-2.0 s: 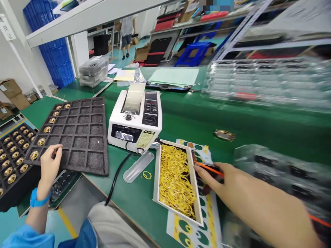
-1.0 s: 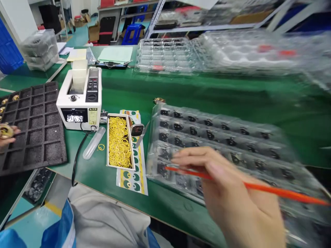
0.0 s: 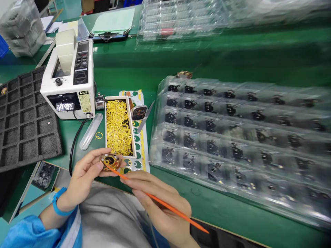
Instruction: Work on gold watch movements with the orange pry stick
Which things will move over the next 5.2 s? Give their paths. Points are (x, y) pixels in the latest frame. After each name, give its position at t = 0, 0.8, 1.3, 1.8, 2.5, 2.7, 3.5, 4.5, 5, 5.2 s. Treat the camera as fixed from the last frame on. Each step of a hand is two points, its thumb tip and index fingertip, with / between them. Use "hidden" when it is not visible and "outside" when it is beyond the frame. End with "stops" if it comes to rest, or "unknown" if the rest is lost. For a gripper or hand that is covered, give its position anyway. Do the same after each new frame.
orange pry stick: (158, 200) (156, 202) (134, 206) (198, 216) (141, 193) (142, 188) (138, 155) (227, 173) (165, 211) (166, 214)
gold watch case: (110, 162) (114, 162) (111, 161) (114, 172) (123, 171) (124, 171) (99, 154) (110, 153) (140, 172) (134, 175)
small black circuit board: hidden hidden hidden hidden hidden hidden hidden (211, 168) (159, 180) (134, 185)
left hand: (105, 161)/(112, 150) (119, 165)/(113, 149) (113, 164)/(112, 150) (125, 175)/(119, 168) (117, 176)/(129, 160) (117, 179)/(128, 161) (95, 158)/(97, 145) (102, 156)/(103, 142) (139, 176)/(131, 191) (135, 179)/(121, 195)
right hand: (132, 185)/(122, 187) (129, 177)/(124, 171) (125, 186)/(109, 177) (183, 204)/(146, 192) (128, 169)/(124, 170) (128, 169)/(124, 173) (133, 154)/(129, 153) (220, 165)/(215, 165) (145, 199)/(123, 184) (148, 203)/(126, 190)

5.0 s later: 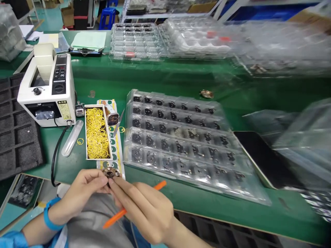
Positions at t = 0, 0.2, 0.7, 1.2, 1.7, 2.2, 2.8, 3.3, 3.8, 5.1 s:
orange pry stick: (134, 205) (135, 207) (137, 177) (125, 171) (121, 167) (112, 165) (109, 163) (124, 211) (116, 188) (123, 195)
gold watch case: (111, 174) (108, 177) (103, 169) (102, 171) (102, 170) (99, 166) (95, 167) (90, 169) (93, 176) (95, 182)
small black circuit board: (130, 178) (111, 186) (109, 173) (102, 172) (101, 171) (99, 167) (95, 167) hidden hidden hidden
left hand: (113, 177)/(109, 192) (110, 180)/(101, 197) (99, 175)/(102, 153) (98, 179)/(103, 159) (98, 176)/(103, 158) (105, 169)/(101, 160) (103, 165)/(96, 160) (92, 167)/(88, 171) (101, 174)/(97, 169) (103, 175)/(96, 178)
right hand: (119, 197)/(101, 186) (122, 201)/(104, 192) (112, 172)/(111, 179) (107, 170)/(107, 178) (106, 167)/(105, 173) (105, 164)/(104, 170) (101, 163)/(101, 165) (101, 185)/(93, 187) (102, 174)/(96, 172) (106, 178)/(101, 183)

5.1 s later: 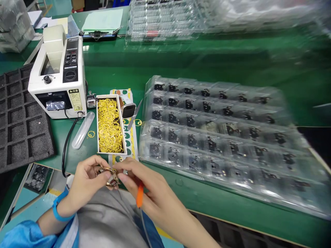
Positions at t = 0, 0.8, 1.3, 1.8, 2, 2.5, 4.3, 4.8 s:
orange pry stick: (140, 193) (143, 185) (165, 196) (158, 196) (158, 185) (151, 173) hidden hidden
gold watch case: (108, 176) (107, 172) (127, 168) (125, 181) (131, 182) (133, 179) hidden (194, 70)
left hand: (117, 170)/(108, 172) (115, 169)/(115, 172) (76, 135)/(77, 128) (68, 95)/(68, 102) (79, 102)/(77, 116) (124, 178)/(116, 190) (11, 158)/(18, 156) outside
right hand: (121, 173)/(114, 177) (118, 171)/(132, 195) (127, 178)/(131, 192) (135, 186)/(126, 196) (140, 182)/(128, 190) (142, 175)/(131, 186) unknown

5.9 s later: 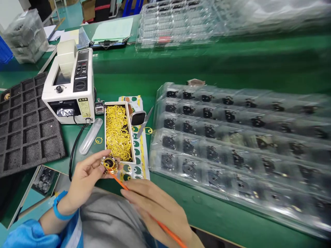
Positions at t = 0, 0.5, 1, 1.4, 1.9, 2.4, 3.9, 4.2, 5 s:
orange pry stick: (147, 212) (161, 210) (131, 209) (190, 212) (145, 212) (221, 228) (171, 195) (171, 197) (166, 189)
gold watch case: (110, 164) (119, 168) (115, 168) (114, 172) (115, 177) (114, 174) (112, 175) stops
left hand: (108, 165)/(111, 151) (116, 168)/(116, 152) (111, 166)/(115, 154) (122, 173)/(118, 162) (121, 176)/(121, 167) (122, 179)/(119, 162) (120, 183)/(119, 166) (118, 183)/(119, 166) (115, 182)/(118, 166)
right hand: (137, 198)/(119, 195) (138, 188)/(127, 185) (126, 194)/(109, 182) (165, 197)/(145, 185) (127, 184)/(119, 181) (197, 214)/(146, 194) (136, 181)/(121, 177) (133, 181)/(120, 178) (135, 176)/(122, 178)

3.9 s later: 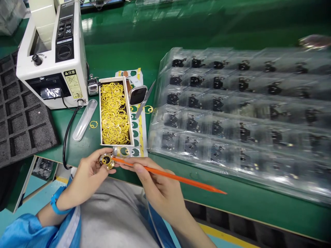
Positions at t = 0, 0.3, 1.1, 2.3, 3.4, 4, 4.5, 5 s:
orange pry stick: (170, 176) (170, 177) (165, 170) (130, 177) (235, 138) (281, 128) (185, 184) (202, 206)
gold watch case: (107, 161) (107, 162) (107, 162) (113, 164) (87, 149) (105, 155) (122, 157) (122, 158)
small black circuit board: hidden hidden hidden hidden hidden (230, 132) (130, 170) (138, 164)
left hand: (116, 167)/(115, 150) (114, 168)/(115, 150) (111, 167)/(113, 150) (112, 171)/(123, 146) (94, 151)/(89, 138) (109, 162)/(113, 144) (135, 165)/(122, 177) (124, 164)/(131, 142)
right hand: (133, 164)/(117, 161) (129, 165)/(116, 163) (132, 159)/(118, 162) (123, 157)/(117, 160) (217, 127)/(189, 129) (221, 130)/(238, 142) (151, 174)/(142, 160) (145, 165)/(136, 166)

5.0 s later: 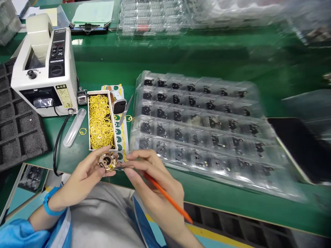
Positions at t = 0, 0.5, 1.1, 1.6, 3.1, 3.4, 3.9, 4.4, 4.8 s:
orange pry stick: (167, 196) (144, 166) (133, 163) (119, 164) (120, 189) (118, 189) (143, 203) (123, 198) (124, 176)
gold watch case: (108, 161) (108, 162) (106, 160) (102, 158) (96, 168) (96, 168) (98, 169) (94, 171) (96, 167)
small black circuit board: (121, 166) (108, 164) (106, 162) (102, 160) hidden hidden hidden hidden hidden
left hand: (110, 167)/(116, 147) (105, 171)/(109, 149) (106, 169)/(110, 150) (111, 159)/(106, 151) (102, 166)/(103, 159) (101, 168)/(104, 161) (103, 163)/(94, 165) (109, 174)/(97, 173) (106, 163)/(100, 169)
right hand: (127, 166)/(119, 168) (112, 161)/(112, 170) (111, 157)/(109, 164) (109, 156)/(109, 163) (105, 166)/(100, 166) (106, 168)/(101, 166) (116, 167)/(111, 165) (105, 172)/(106, 185) (103, 162)/(116, 182)

